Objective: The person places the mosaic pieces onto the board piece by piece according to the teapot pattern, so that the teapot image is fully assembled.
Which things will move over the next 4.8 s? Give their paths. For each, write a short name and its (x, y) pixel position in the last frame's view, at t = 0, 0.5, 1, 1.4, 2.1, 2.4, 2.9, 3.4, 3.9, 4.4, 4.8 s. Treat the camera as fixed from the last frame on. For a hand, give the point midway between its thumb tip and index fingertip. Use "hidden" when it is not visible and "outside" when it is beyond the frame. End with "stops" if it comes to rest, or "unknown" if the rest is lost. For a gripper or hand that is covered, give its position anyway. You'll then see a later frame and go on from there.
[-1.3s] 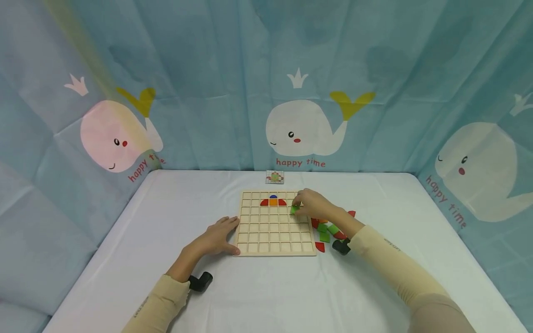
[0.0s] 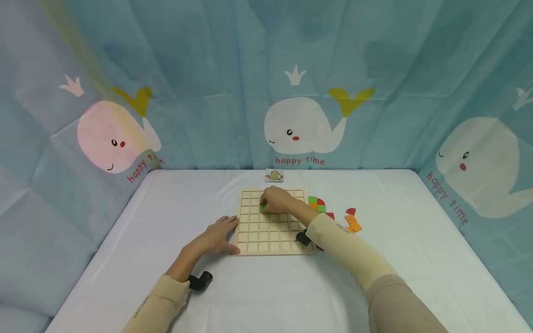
green square tile: (312, 200) (312, 200) (312, 200) (312, 200) (313, 198) (313, 197) (311, 197) (296, 199) (279, 205) (272, 209) (272, 210)
right hand: (255, 210) (256, 208) (281, 194) (303, 196) (308, 199) (308, 199) (306, 198) (290, 200) (273, 208) (266, 210) (267, 212)

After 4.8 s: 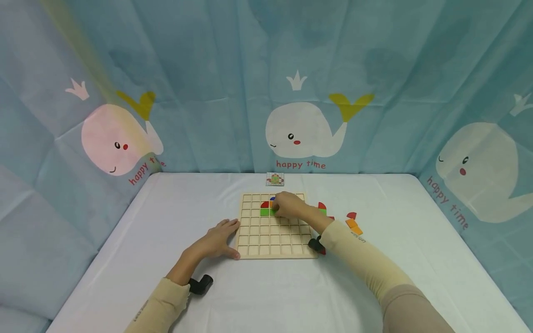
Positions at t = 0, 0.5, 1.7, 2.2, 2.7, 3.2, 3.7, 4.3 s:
right hand: (268, 215) (273, 209) (316, 216) (323, 216) (327, 214) (327, 216) (324, 215) (315, 212)

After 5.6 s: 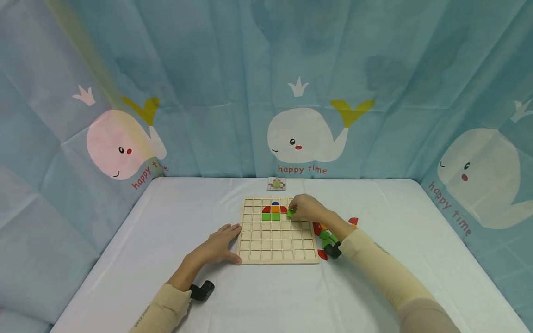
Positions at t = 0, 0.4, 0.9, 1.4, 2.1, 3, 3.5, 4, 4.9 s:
orange square tile: (325, 226) (325, 226) (325, 226) (325, 226) (325, 226) (324, 225) (323, 222) (310, 219) (276, 220)
right hand: (285, 216) (280, 218) (279, 220) (293, 212) (318, 226) (319, 229) (317, 226) (304, 221) (269, 224)

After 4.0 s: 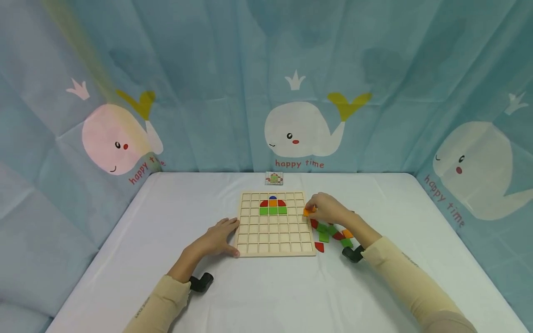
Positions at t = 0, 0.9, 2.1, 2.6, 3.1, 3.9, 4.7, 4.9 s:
orange square tile: (307, 213) (273, 214) (264, 218) stops
right hand: (301, 215) (267, 218) (258, 221) (259, 222) (289, 215) (324, 232) (330, 231) (332, 231)

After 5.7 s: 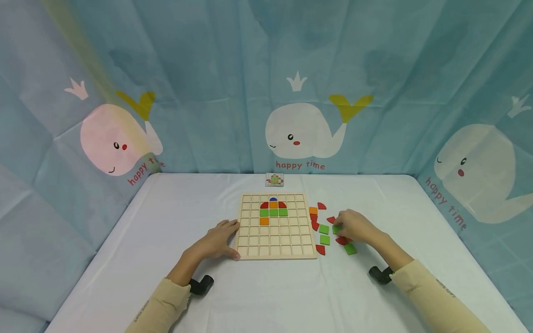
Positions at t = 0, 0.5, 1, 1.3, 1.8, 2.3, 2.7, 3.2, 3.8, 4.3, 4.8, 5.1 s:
green square tile: (337, 229) (336, 228) (321, 218) (309, 217) (291, 216) (281, 217) (275, 220) stops
right hand: (331, 234) (330, 231) (316, 222) (303, 220) (285, 219) (273, 222) (268, 224) (267, 225) (276, 217) (297, 211) (305, 212) (308, 213)

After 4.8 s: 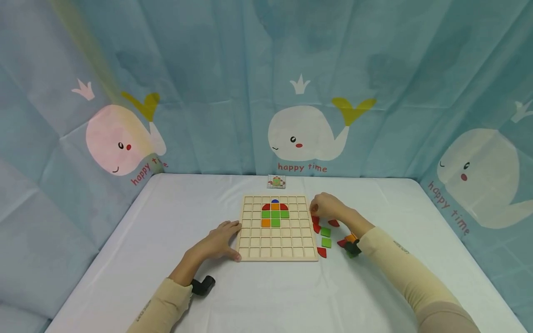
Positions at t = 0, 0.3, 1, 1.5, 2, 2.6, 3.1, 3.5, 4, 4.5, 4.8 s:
orange square tile: (314, 213) (315, 213) (315, 212) (313, 212) (300, 217) (285, 221) stops
right hand: (307, 214) (309, 215) (309, 214) (305, 214) (293, 219) (279, 224) (278, 225) (286, 221) (312, 226) (320, 235) (320, 235)

